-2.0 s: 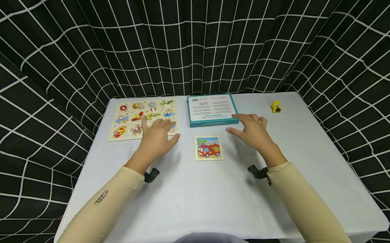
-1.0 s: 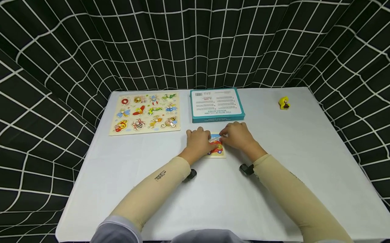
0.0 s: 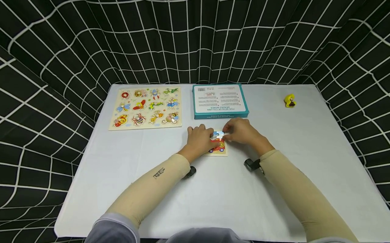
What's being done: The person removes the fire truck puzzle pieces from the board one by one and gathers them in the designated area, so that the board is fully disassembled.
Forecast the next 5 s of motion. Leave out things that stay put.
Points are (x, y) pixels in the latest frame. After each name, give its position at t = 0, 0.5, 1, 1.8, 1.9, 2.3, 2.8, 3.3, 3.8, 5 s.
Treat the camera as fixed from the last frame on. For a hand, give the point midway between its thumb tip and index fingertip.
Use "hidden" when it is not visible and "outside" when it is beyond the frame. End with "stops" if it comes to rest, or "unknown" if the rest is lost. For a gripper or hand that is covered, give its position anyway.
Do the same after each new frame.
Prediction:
puzzle piece with sky and ladder tip: (221, 136) (221, 135) (221, 135) (221, 136) (221, 136) (221, 135) (253, 131) (263, 134) hidden hidden
blue and green sky puzzle piece: (215, 134) (215, 134) (215, 134) (215, 134) (215, 134) (215, 134) (215, 134) (215, 134) (215, 134) (245, 131)
left hand: (220, 142) (220, 141) (220, 142) (220, 141) (220, 141) (220, 141) (220, 141) (219, 141) (212, 140) (211, 139)
right hand: (228, 136) (227, 137) (227, 136) (227, 137) (227, 137) (227, 137) (260, 132) (269, 134) (230, 133) (257, 132)

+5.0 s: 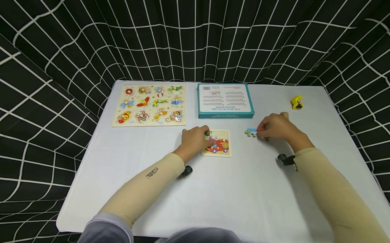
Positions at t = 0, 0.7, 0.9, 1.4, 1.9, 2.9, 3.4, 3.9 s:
puzzle piece with green tree: (208, 136) (208, 136) (208, 136) (208, 135) (230, 133) hidden hidden (235, 133)
left hand: (215, 140) (213, 143) (212, 144) (212, 143) (212, 144) (219, 146) stops
right hand: (262, 133) (242, 132) (222, 134) (215, 133) (239, 131) (230, 145) (230, 145) (236, 144)

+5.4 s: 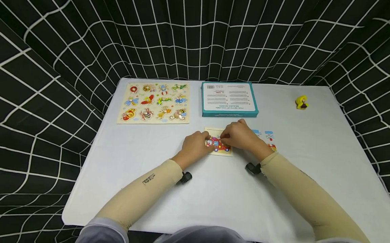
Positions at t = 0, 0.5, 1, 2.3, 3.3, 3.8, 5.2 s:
red puzzle piece with blue side window: (218, 143) (238, 142) (259, 148) hidden hidden hidden (258, 147)
puzzle piece with truck windshield: (210, 142) (210, 142) (210, 142) (220, 137) hidden hidden (242, 145)
puzzle piece with truck rear wheel: (227, 150) (227, 150) (227, 150) (227, 150) (226, 149) (226, 150) (266, 159)
left hand: (216, 143) (216, 144) (217, 144) (210, 148) (215, 149) stops
right hand: (225, 141) (246, 140) (267, 147) (230, 139) (233, 150) (232, 152) (268, 159)

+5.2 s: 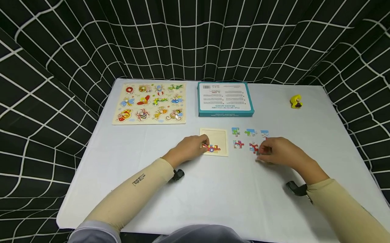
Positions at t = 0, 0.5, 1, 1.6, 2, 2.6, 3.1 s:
puzzle piece with truck rear wheel: (262, 158) (271, 158) (271, 158) (271, 158) (271, 158) (271, 158) hidden
puzzle piece with truck front wheel: (213, 149) (213, 149) (215, 149) (252, 162) stops
puzzle piece with truck front bumper: (206, 148) (206, 148) (206, 148) (206, 148) (206, 148) (205, 148) (218, 148)
right hand: (263, 158) (223, 150) (228, 149) (264, 164) (252, 160) (213, 147) (226, 148)

